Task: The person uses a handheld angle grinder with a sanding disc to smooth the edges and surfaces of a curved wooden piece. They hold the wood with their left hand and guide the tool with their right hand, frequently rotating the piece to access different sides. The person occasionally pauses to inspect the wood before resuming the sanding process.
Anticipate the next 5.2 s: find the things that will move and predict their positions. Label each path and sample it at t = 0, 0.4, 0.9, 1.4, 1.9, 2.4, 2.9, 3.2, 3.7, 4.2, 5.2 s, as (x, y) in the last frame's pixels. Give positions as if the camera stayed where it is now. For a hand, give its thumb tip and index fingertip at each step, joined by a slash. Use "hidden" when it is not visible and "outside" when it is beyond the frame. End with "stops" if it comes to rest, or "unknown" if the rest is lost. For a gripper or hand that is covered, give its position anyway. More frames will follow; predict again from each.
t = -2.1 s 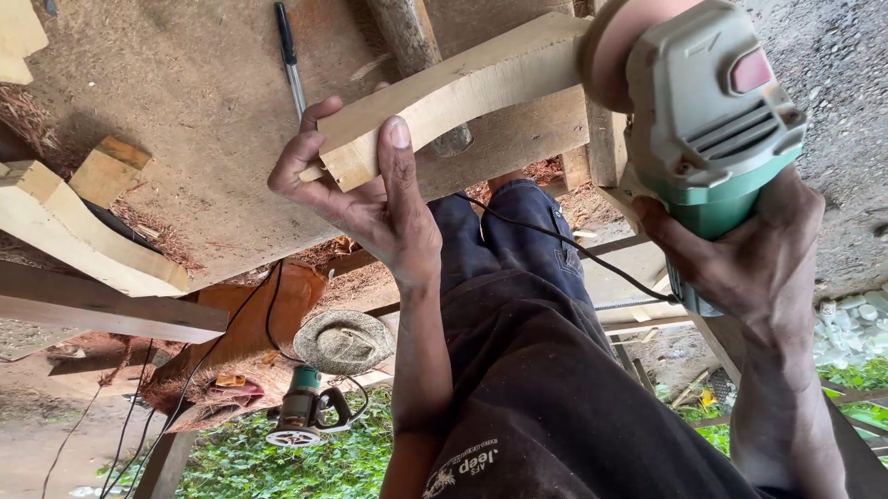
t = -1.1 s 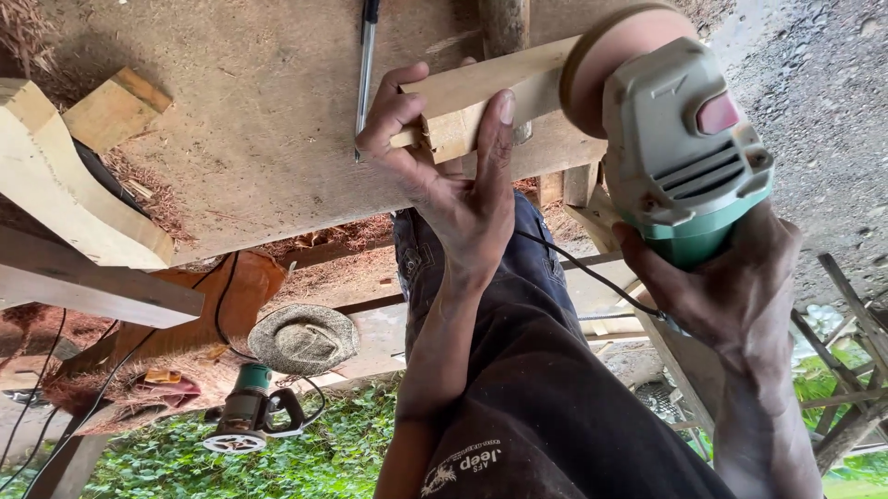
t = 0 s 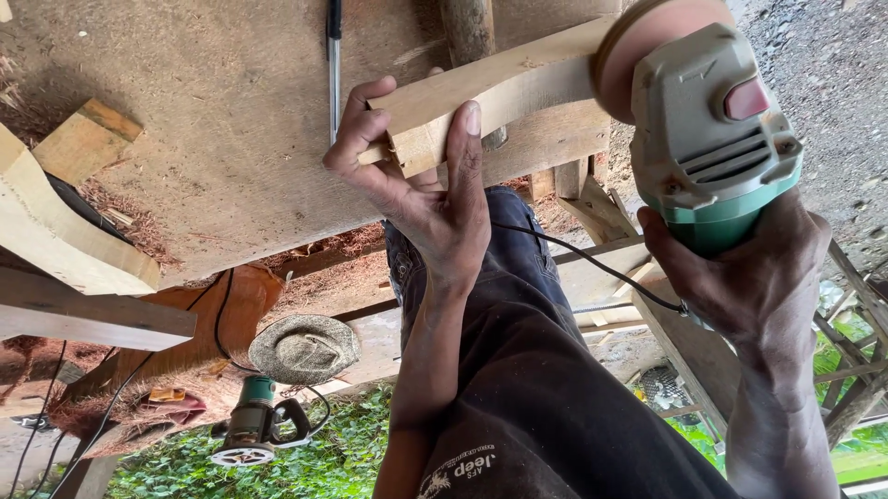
green and grey angle grinder: (705, 139) (678, 138) (763, 130) (727, 136) (712, 133) (738, 130) (685, 143) (636, 146) (631, 145) (671, 140) (636, 154)
curved pale wooden piece: (520, 83) (527, 79) (559, 74) (568, 71) (577, 68) (570, 73) (542, 78) (511, 90) (496, 92) (516, 81) (506, 88)
left hand: (464, 114)/(386, 118) (469, 113)/(395, 119) (484, 113)/(416, 115) (492, 111)/(433, 114) (502, 111)/(439, 116) (497, 112)/(434, 116) (463, 118)/(412, 113) (450, 123)/(405, 118) stops
right hand: (649, 213)/(722, 172) (622, 218)/(704, 178) (691, 197)/(753, 180) (680, 208)/(742, 183) (671, 207)/(730, 186) (685, 197)/(732, 154) (622, 224)/(684, 185) (588, 229)/(642, 200) (577, 224)/(643, 211) (619, 217)/(702, 150) (585, 231)/(641, 199)

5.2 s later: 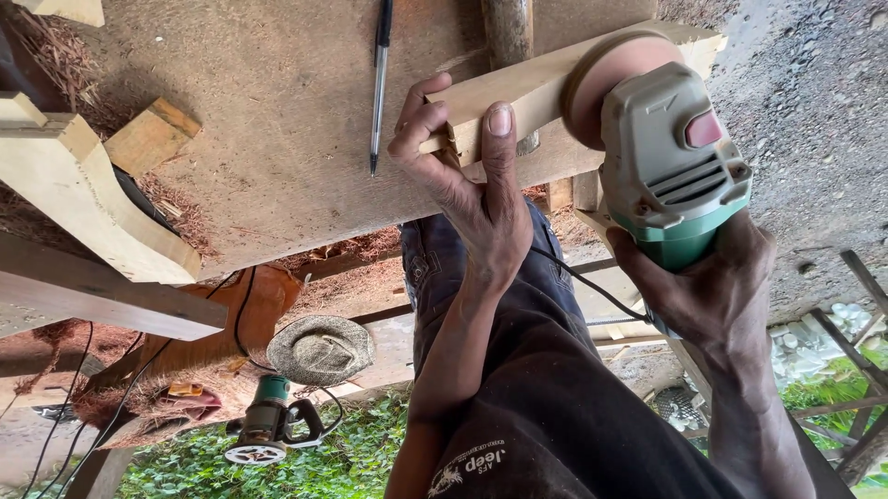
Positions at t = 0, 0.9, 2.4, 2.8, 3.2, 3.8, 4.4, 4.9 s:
green and grey angle grinder: (669, 158) (788, 141) (758, 133) (714, 143) (795, 132) (800, 134) (832, 130) (840, 141)
curved pale wooden piece: (552, 89) (571, 75) (586, 68) (593, 72) (615, 68) (636, 69) stops
left hand: (496, 118)/(448, 113) (493, 115)/(450, 113) (499, 111)/(457, 110) (513, 107)/(466, 108) (520, 110)/(478, 108) (537, 111)/(500, 113) (534, 112)/(505, 111) (529, 114)/(493, 106)
right hand: (616, 232)/(672, 202) (706, 211)/(774, 182) (695, 206)/(777, 168) (670, 221)/(745, 157) (721, 201)/(794, 184) (740, 204)/(804, 178) (757, 200)/(826, 149) (758, 191)/(834, 150)

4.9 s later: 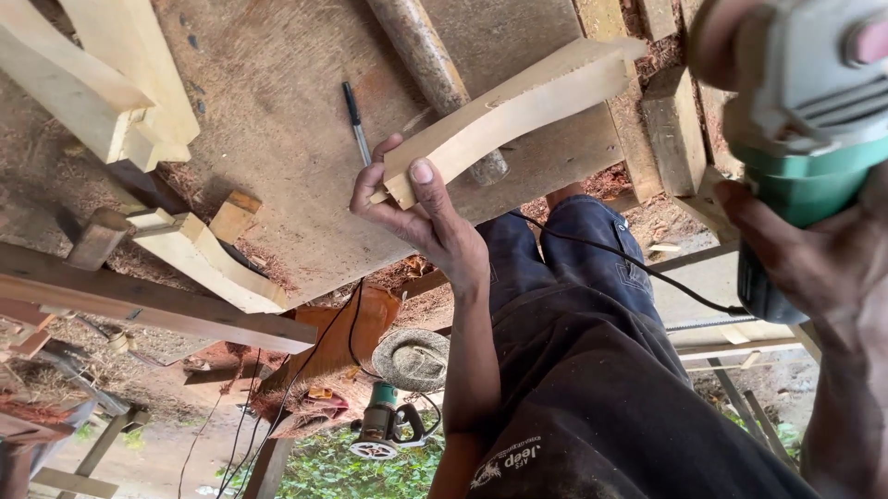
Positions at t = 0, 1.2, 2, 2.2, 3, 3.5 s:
green and grey angle grinder: (812, 111) (578, 169) (656, 131) (656, 138) (624, 148) (694, 131)
curved pale wooden piece: (504, 111) (422, 157) (421, 148) (423, 144) (456, 138) (483, 129)
left hand: (414, 171)/(387, 171) (404, 184)/(352, 190) (396, 186)/(351, 190) (400, 181)/(352, 191) (415, 180)/(368, 192) (426, 178)/(383, 187)
right hand: (724, 182)/(816, 121) (549, 246)/(605, 183) (613, 209)/(695, 131) (609, 225)/(683, 179) (600, 228)/(670, 142) (649, 220)/(719, 169)

